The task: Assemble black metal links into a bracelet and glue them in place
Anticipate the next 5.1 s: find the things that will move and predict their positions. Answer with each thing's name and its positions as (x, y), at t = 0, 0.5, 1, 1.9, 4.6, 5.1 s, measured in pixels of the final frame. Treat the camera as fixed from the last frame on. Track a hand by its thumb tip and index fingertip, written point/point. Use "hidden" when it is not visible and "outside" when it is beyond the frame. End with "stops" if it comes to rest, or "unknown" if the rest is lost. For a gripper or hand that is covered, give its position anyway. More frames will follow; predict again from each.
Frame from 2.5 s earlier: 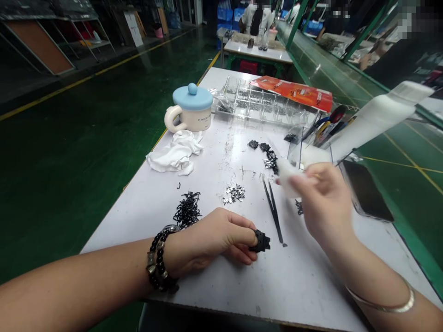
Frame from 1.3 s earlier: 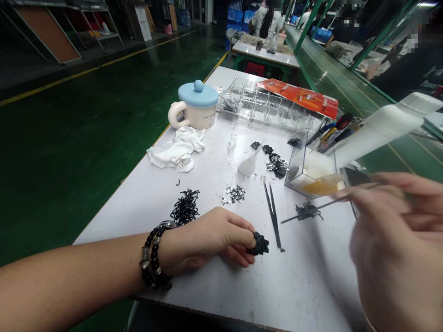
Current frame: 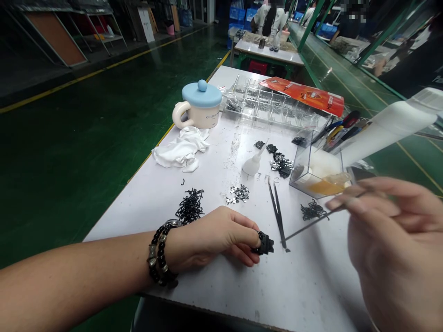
thin metal applicator stick: (329, 214) (341, 209) (354, 203) (303, 223) hidden (349, 173)
black metal link assembly: (264, 243) (265, 244) (265, 243) (265, 244) (270, 256) (266, 238)
left hand: (260, 246)/(263, 247) (262, 247)/(263, 241) (261, 247)/(263, 243) (263, 247)/(264, 246) (265, 264)/(267, 259) (265, 245)/(269, 241)

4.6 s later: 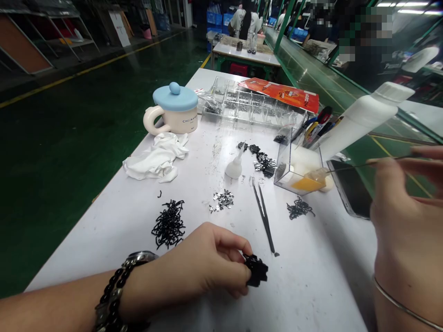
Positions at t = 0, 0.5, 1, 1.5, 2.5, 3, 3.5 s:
black metal link assembly: (256, 270) (251, 249) (249, 247) (244, 242) (246, 236) stops
left hand: (251, 281)/(253, 273) (249, 258)/(254, 253) (246, 257)/(249, 256) (232, 249)/(247, 247) (247, 241)/(249, 238) (246, 236)/(249, 236) (246, 236)/(244, 227)

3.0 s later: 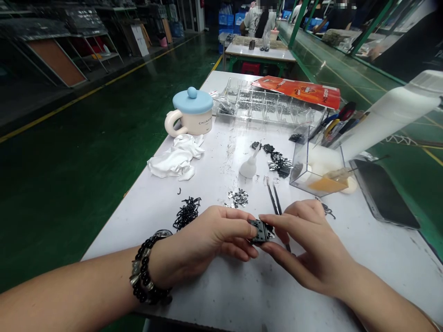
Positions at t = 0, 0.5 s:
left hand: (262, 233)/(264, 234) (262, 233)/(259, 225)

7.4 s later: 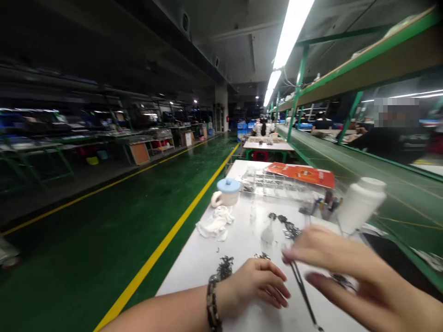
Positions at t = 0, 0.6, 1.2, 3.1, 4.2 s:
small translucent glue bottle: (268, 233) (268, 233) (268, 233) (345, 255) (326, 281)
black and silver link assembly: (272, 217) (272, 217) (280, 204) (286, 287) (291, 295)
left hand: (285, 289)/(285, 283) (288, 291)/(287, 286) (292, 293)/(289, 288) (293, 302)/(291, 285) (299, 309)/(296, 294)

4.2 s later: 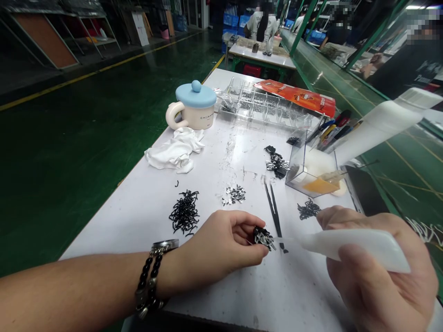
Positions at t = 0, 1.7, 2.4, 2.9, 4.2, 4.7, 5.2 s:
small translucent glue bottle: (353, 249) (290, 175) (245, 158) stops
black and silver link assembly: (264, 238) (266, 247) (266, 272) (268, 243) (261, 224) (255, 215) (258, 217)
tiny silver metal link: hidden hidden hidden (271, 188) (277, 197) (264, 219) (265, 216)
left hand: (272, 253)/(268, 230) (270, 266)/(271, 240) (265, 297)/(277, 264) (273, 264)/(276, 227) (264, 238)/(269, 210) (260, 231)/(263, 198) (264, 233)/(259, 207)
right hand: (350, 247)/(343, 235) (294, 179)/(308, 181) (226, 208)/(226, 207) (274, 187)/(272, 195) (279, 201)/(281, 198) (267, 224)/(267, 216) (266, 218)/(264, 213)

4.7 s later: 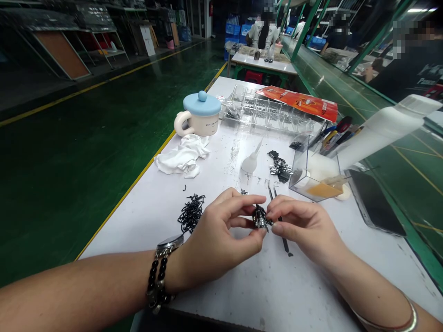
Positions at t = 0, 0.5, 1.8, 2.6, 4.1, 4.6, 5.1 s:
black and silver link assembly: (260, 218) (263, 220) (263, 220) (265, 222) (272, 233) stops
left hand: (265, 233)/(268, 202) (270, 235)/(264, 211) (271, 233)/(262, 210) (274, 236)/(262, 212) (274, 248)/(277, 223) stops
right hand: (272, 226)/(272, 219) (271, 221)/(269, 216) (275, 219)/(280, 228) (276, 222)/(285, 233) (282, 233)/(291, 244) (284, 237)/(296, 248) (283, 239)/(296, 248)

